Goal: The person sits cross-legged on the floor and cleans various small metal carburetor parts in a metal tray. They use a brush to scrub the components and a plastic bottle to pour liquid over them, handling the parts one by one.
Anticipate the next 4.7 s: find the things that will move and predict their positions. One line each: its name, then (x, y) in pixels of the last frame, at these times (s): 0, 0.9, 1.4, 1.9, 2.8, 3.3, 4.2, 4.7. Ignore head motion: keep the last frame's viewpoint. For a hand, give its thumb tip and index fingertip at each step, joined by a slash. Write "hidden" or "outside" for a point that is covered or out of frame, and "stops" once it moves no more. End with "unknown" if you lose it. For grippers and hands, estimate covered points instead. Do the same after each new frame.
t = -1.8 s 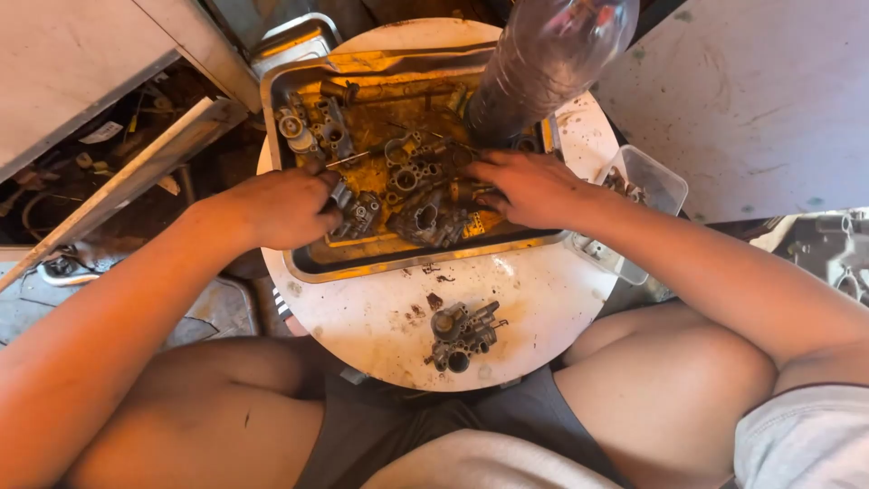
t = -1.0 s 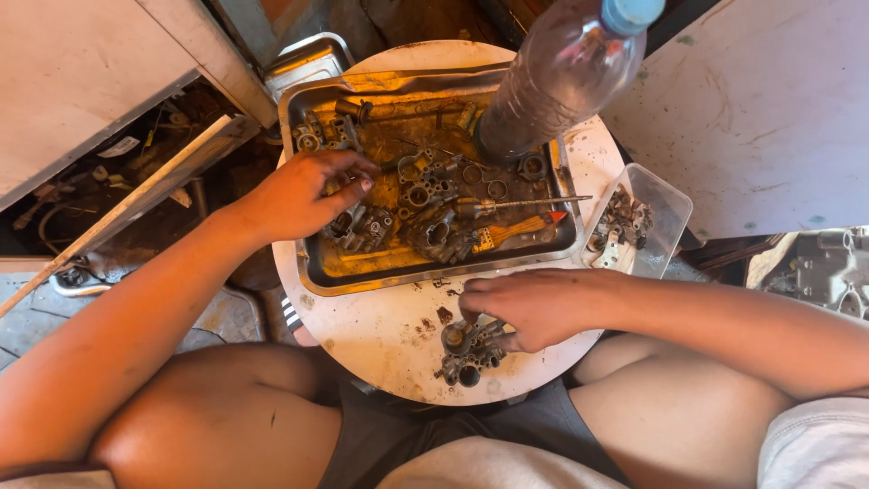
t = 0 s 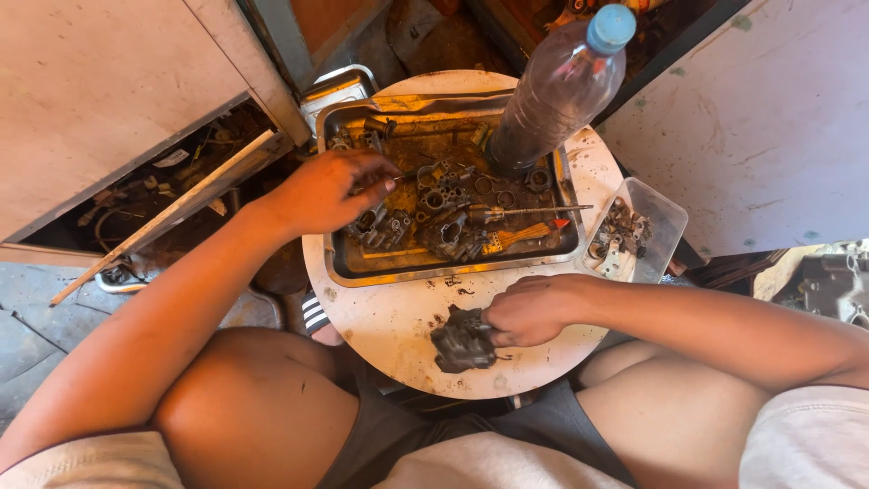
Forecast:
small grey carburetor body: (464, 340) (503, 126) (429, 110) (436, 95) (447, 116) (441, 127) (449, 139) (427, 146)
left hand: (391, 186)/(397, 182) (394, 99)/(478, 97) (424, 80)/(455, 52) (429, 106)/(468, 58) (440, 97)/(470, 90) (458, 111)/(460, 98) (461, 131)/(437, 120) (422, 122)/(436, 142)
right hand: (497, 346)/(521, 342) (536, 163)/(516, 212) (471, 189)/(468, 156) (539, 148)/(539, 136) (495, 176)/(499, 165) (477, 195)/(481, 205) (497, 176)/(490, 205) (490, 190)/(480, 197)

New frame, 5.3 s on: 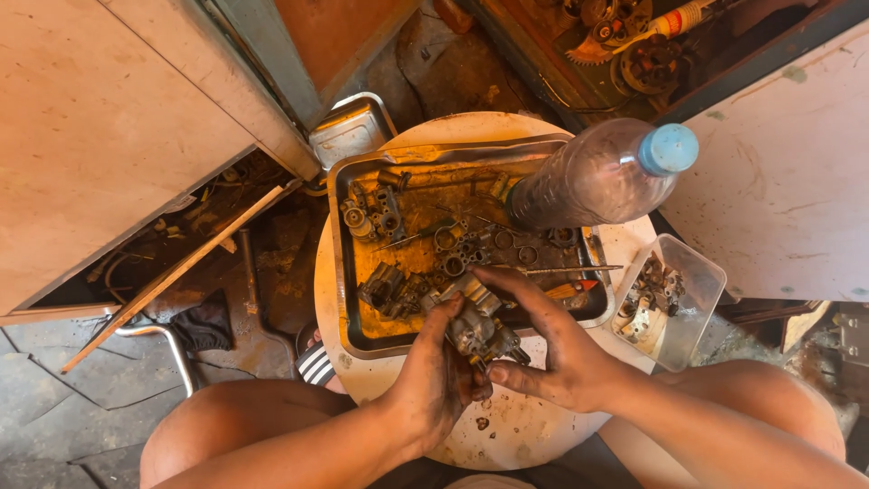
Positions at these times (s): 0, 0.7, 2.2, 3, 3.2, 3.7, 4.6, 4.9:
small grey carburetor body: (475, 323) (479, 327) (424, 243) (400, 301) (391, 352) (388, 341) (393, 300) (428, 307)
clear plastic bottle with blue cap: (595, 177) (595, 177) (595, 177) (595, 177) (595, 177) (595, 177) (595, 177) (626, 149)
long screwdriver with worn handle: (543, 272) (543, 272) (543, 272) (543, 272) (543, 272) (527, 241) stops
large dark carburetor housing: hidden hidden (478, 301) (458, 302) (458, 288) (454, 234) (466, 234) (466, 234)
carburetor piece with round holes: (466, 249) (466, 249) (466, 249) (466, 249) (466, 249) (447, 185) stops
left hand: (455, 298)/(485, 313) (455, 305)/(493, 323) (453, 256)/(437, 226) (413, 326)/(420, 268) (403, 368)/(421, 318) (409, 334)/(403, 301) (408, 319)/(402, 275) (444, 330)/(438, 283)
right hand: (492, 367)/(475, 272) (493, 370)/(476, 283) (547, 299)/(533, 271) (460, 330)/(460, 297) (458, 310)/(460, 283) (460, 260)/(455, 223) (561, 245)/(586, 168) (560, 190)/(637, 127)

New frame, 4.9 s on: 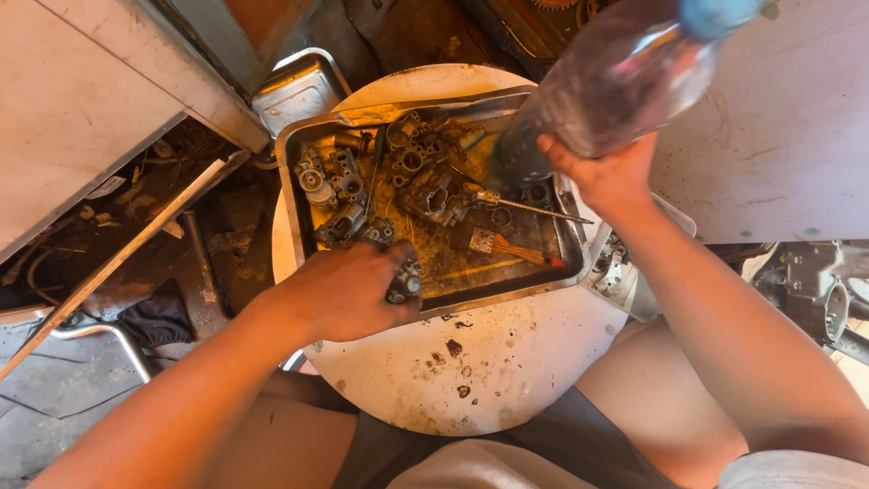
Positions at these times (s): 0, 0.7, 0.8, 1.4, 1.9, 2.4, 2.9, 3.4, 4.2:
small grey carburetor body: (402, 280) (427, 276) (424, 275) (413, 270) (414, 270) (412, 269) (410, 281) (397, 291) (377, 308)
clear plastic bottle with blue cap: (608, 88) (685, 226) (677, 227) (685, 231) (691, 231) (673, 203) (648, 81) (583, 77) (583, 101)
left hand: (421, 304)/(410, 253) (441, 298)/(427, 254) (441, 293)/(422, 250) (433, 292)/(411, 250) (431, 288)/(411, 248) (431, 286)/(413, 238) (421, 310)/(419, 245) (383, 322)/(416, 252) (365, 343)/(386, 276)
right hand: (536, 141)/(618, 63) (615, 254)/(575, 220) (610, 250)/(571, 226) (625, 258)/(579, 232) (626, 262)/(583, 237) (632, 242)/(591, 211) (569, 139)/(627, 60) (532, 128)/(589, 57) (532, 279)/(531, 260)

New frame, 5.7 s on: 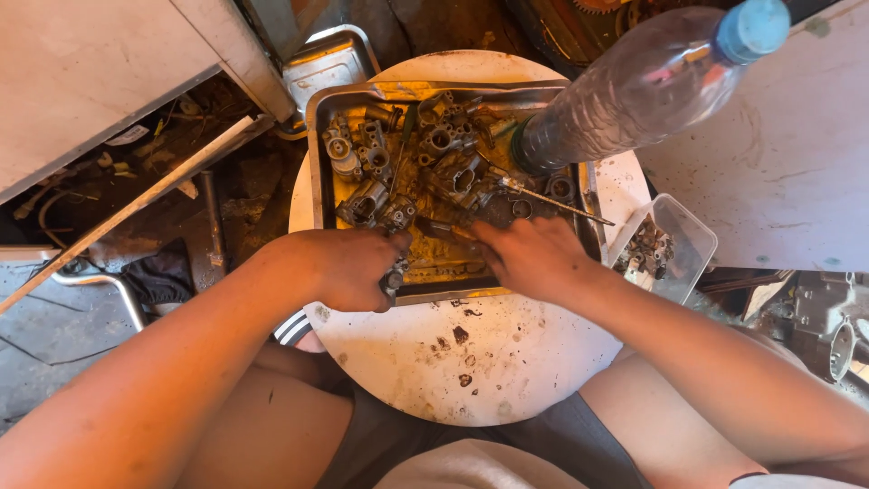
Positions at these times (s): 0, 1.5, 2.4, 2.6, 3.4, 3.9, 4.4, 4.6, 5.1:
small grey carburetor body: (394, 276) (398, 272) (400, 270) (399, 274) (429, 282) (476, 262) stops
small orange-handled brush: (459, 236) (467, 264) (466, 266) (537, 218) (502, 252) (541, 247) stops
long screwdriver with worn handle: (532, 194) (532, 194) (532, 194) (532, 194) (532, 194) (529, 190) (546, 188) (581, 198) (529, 275)
left hand: (384, 306)/(395, 251) (388, 303)/(393, 256) (397, 303)/(396, 254) (393, 302)/(397, 249) (420, 321)/(442, 248) (479, 292)/(479, 237) (466, 283)/(468, 237) (480, 282)/(473, 236) (538, 291)/(522, 272)
right hand: (487, 257)/(481, 252) (508, 277)/(491, 266) (509, 293)/(477, 285) (560, 268)/(566, 258) (549, 276)/(525, 257) (567, 214)/(555, 185) (610, 207)/(586, 194) (649, 207)/(633, 213) (580, 275)/(560, 270)

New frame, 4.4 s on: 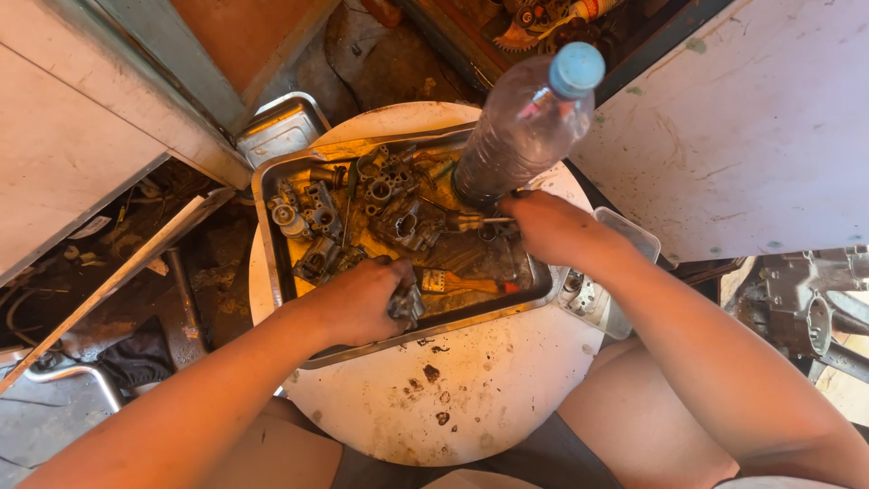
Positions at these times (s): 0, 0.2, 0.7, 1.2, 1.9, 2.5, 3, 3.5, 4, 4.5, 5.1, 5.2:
small grey carburetor body: (405, 302) (403, 297) (398, 306) (391, 316) (391, 316) (391, 316) (391, 316) (391, 316) (396, 310) (399, 307) stops
long screwdriver with worn handle: (482, 220) (506, 227) (465, 310) (487, 267) (494, 268) (422, 266) (429, 253) (455, 257) (493, 259) (500, 257) (497, 275) (506, 266)
left hand: (404, 327)/(405, 282) (412, 326)/(406, 281) (454, 329)/(443, 312) (386, 306)/(391, 303) (418, 320)/(436, 279) (394, 285)/(384, 296) (417, 236)/(409, 226) (434, 247)/(450, 218) (397, 359)/(396, 277) (394, 352)/(393, 279) (411, 331)/(422, 276) (417, 340)/(423, 273)
right hand: (533, 233)/(513, 223) (554, 232)/(547, 238) (497, 306)/(482, 303) (539, 273)/(523, 257) (503, 276)/(487, 258) (487, 278)/(484, 236) (489, 275)/(445, 271) (462, 299)/(442, 251) (535, 222)/(502, 231) (551, 230)/(515, 237) (527, 264)/(503, 242) (525, 262)/(512, 227)

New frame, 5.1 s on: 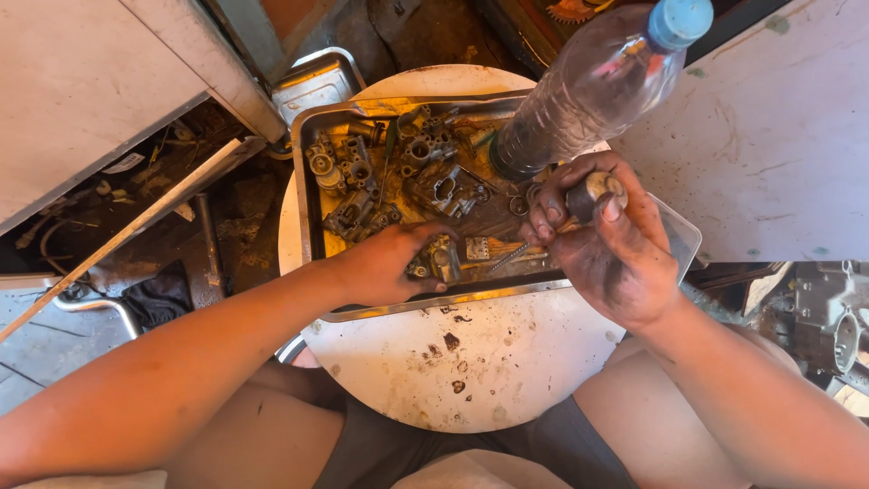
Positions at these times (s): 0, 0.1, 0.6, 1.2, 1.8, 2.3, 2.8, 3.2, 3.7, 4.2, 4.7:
long screwdriver with worn handle: (566, 221) (575, 214) (573, 194) (559, 193) (552, 229) (548, 227) (553, 223) (526, 225) (521, 224) (514, 221) (521, 208)
left hand: (441, 290)/(457, 237) (447, 299)/(457, 234) (467, 296)/(467, 234) (462, 297)/(467, 236) (456, 297)/(464, 240) (462, 296)/(462, 233) (464, 289)/(463, 240) (462, 296)/(463, 243) (451, 298)/(461, 236) stops
right hand: (602, 212)/(572, 190) (598, 211)/(584, 176) (591, 187)/(602, 155) (576, 183)/(584, 151) (579, 219)/(579, 215) (566, 209)/(570, 241) (610, 186)/(546, 216) (562, 214)/(541, 249) (561, 235)/(539, 177) (534, 259)/(549, 202) (565, 219)/(580, 184)

